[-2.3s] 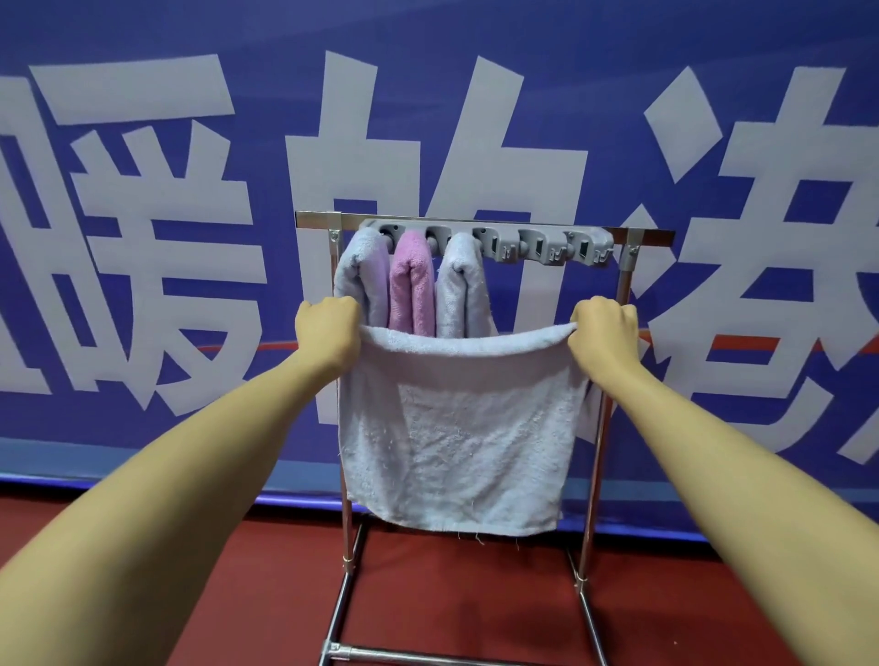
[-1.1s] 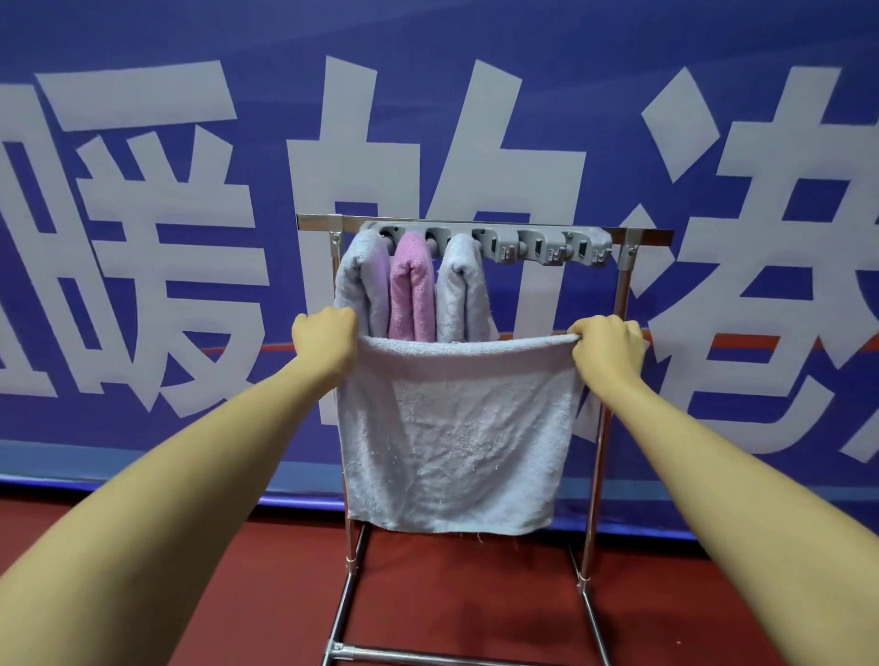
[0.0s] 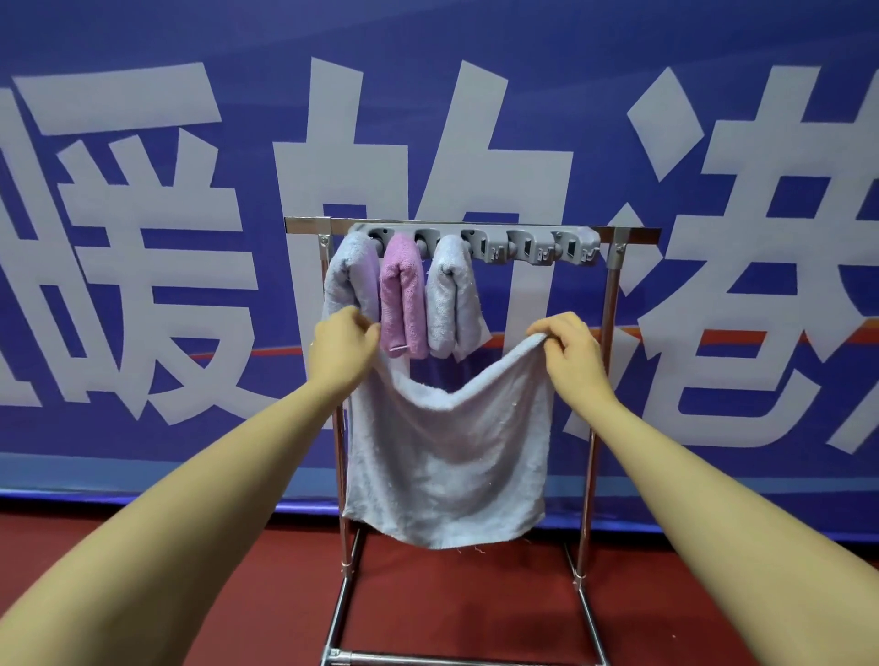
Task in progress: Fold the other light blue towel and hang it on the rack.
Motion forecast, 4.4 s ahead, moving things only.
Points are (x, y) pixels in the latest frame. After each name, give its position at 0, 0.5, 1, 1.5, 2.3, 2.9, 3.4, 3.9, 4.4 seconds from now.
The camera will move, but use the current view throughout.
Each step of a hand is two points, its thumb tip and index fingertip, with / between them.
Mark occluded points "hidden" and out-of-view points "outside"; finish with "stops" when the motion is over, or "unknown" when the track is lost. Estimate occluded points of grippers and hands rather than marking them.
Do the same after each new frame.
light blue towel: (449, 460) (462, 468) (464, 471) (464, 455) (438, 435) (444, 442) (440, 446) (452, 457) (463, 482)
left hand: (366, 324)/(371, 330) (474, 345)/(465, 329) (461, 357)/(469, 340) (450, 372)/(452, 369) (411, 341)/(389, 349) (378, 341)/(386, 339) (421, 344)/(405, 351) (437, 344)/(442, 328) (450, 367)/(440, 361)
right hand: (550, 337)/(526, 337) (474, 347)/(467, 342) (479, 357)/(473, 337) (477, 328)/(484, 333) (512, 340)/(514, 346) (502, 346)/(491, 346) (463, 347)/(463, 334) (444, 340)/(439, 337) (456, 366)/(441, 367)

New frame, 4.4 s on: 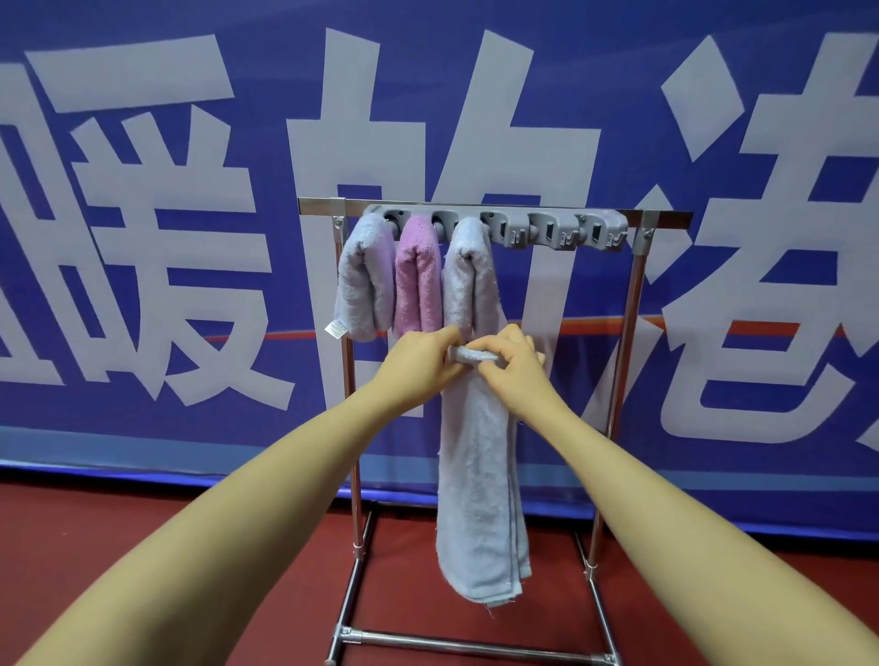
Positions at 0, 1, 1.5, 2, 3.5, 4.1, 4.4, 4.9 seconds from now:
light blue towel: (479, 474) (486, 490) (463, 434) (483, 420) (454, 364) (498, 300) (519, 266) (521, 248)
left hand: (468, 356)/(458, 349) (474, 353)/(465, 344) (456, 347)/(429, 350) (479, 375)/(469, 361) (449, 338)/(434, 332) (466, 294)/(480, 273) (487, 251)/(503, 222) (492, 232)/(510, 205)
right hand: (474, 354)/(459, 355) (503, 361)/(507, 358) (485, 343)/(482, 322) (502, 275)/(495, 261) (496, 333)/(474, 317) (543, 290)/(553, 276) (562, 235)/(569, 235) (554, 226)/(555, 224)

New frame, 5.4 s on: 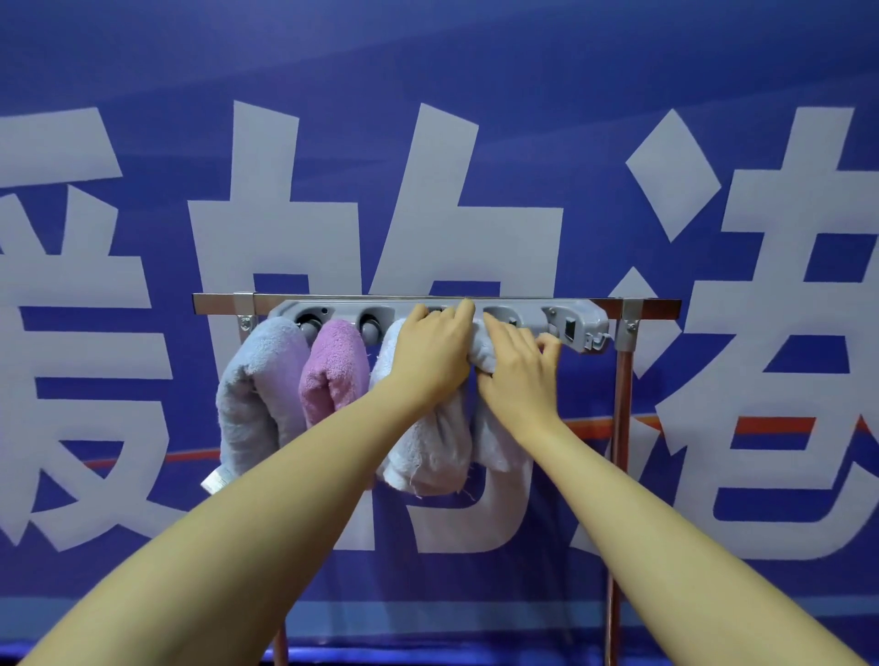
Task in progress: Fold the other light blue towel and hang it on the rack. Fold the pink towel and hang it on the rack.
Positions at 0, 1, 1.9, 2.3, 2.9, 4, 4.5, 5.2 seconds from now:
left hand: (447, 353)/(459, 328) (404, 400)/(399, 412) (428, 384)/(423, 349) (432, 418)/(438, 361) outside/(380, 655) outside outside outside
right hand: (489, 360)/(488, 326) (460, 396)/(500, 373) (465, 377)/(487, 344) (468, 396)/(493, 375) outside/(443, 654) outside outside outside

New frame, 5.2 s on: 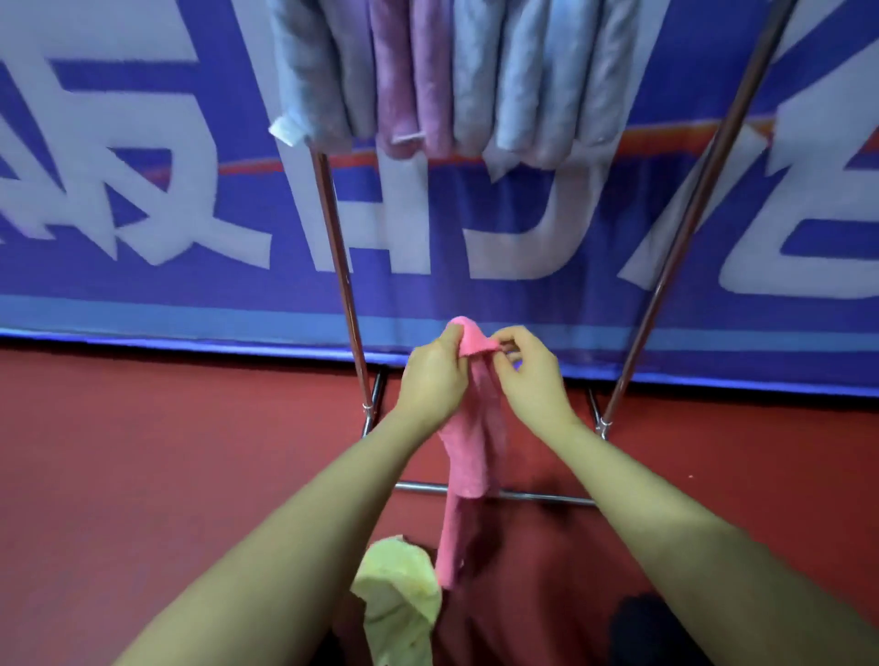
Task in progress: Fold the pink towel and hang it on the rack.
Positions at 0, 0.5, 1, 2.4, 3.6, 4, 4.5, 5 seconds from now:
coral pink towel: (470, 433) (532, 358) hidden (535, 392) (563, 338) (505, 342) hidden (716, 237)
left hand: (458, 346)/(465, 334) (455, 131)/(467, 142) (494, 220)/(501, 203) (477, 106)/(496, 122) (389, 166)/(415, 154) (459, 139)/(484, 101) (529, 167)/(488, 190) (505, 106)/(490, 141)
right hand: (499, 355)/(490, 342) (528, 275)/(539, 291) (577, 73)/(572, 111) (485, 189)/(525, 139) (579, 138)/(602, 129) (470, 182)/(483, 192) (548, 34)/(562, 79) (640, 31)/(645, 98)

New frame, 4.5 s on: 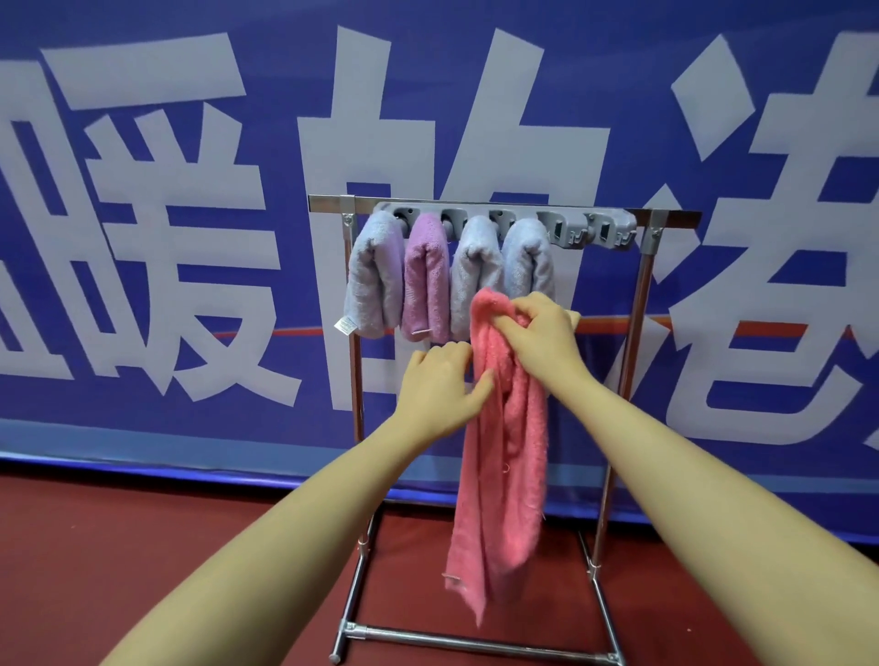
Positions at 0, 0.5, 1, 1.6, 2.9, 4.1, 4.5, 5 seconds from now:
coral pink towel: (503, 453) (515, 426) (499, 461) (486, 455) (468, 456) (475, 416) (476, 395) (477, 382)
left hand: (489, 369)/(469, 376) (477, 338)/(469, 354) (419, 330)/(426, 321) (451, 339)/(468, 326) (416, 299)/(426, 294) (362, 316)/(371, 320) (351, 309)/(357, 310) (344, 272)/(360, 282)
right hand: (496, 309)/(504, 329) (541, 307)/(550, 333) (602, 357)/(593, 330) (564, 328)/(575, 319) (538, 296)/(558, 329) (589, 324)/(601, 289) (612, 305)/(601, 303) (624, 268)/(611, 269)

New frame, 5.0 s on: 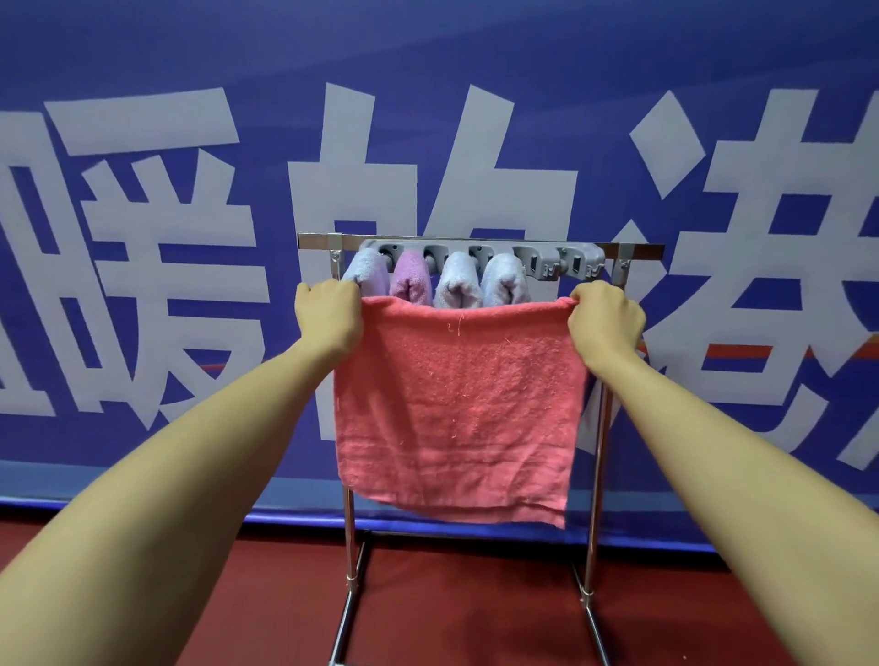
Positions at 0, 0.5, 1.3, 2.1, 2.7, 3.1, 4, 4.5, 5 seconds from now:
coral pink towel: (459, 409) (461, 419) (460, 429) (461, 454) (472, 481) (470, 478) (483, 453) (501, 426) (449, 424)
left hand: (331, 307)/(346, 317) (341, 324)/(346, 318) (323, 333)/(336, 335) (359, 333)/(363, 347) (461, 351)/(467, 338) (474, 347)/(473, 337) (487, 396)/(465, 371) (436, 357)/(424, 357) (415, 324)/(404, 333)
right hand: (590, 300)/(579, 301) (586, 319)/(583, 310) (591, 330)/(579, 324) (581, 344)/(562, 335) (478, 354)/(475, 353) (479, 364)/(484, 364) (502, 320)/(511, 324) (541, 316)/(548, 322) (524, 336)/(534, 336)

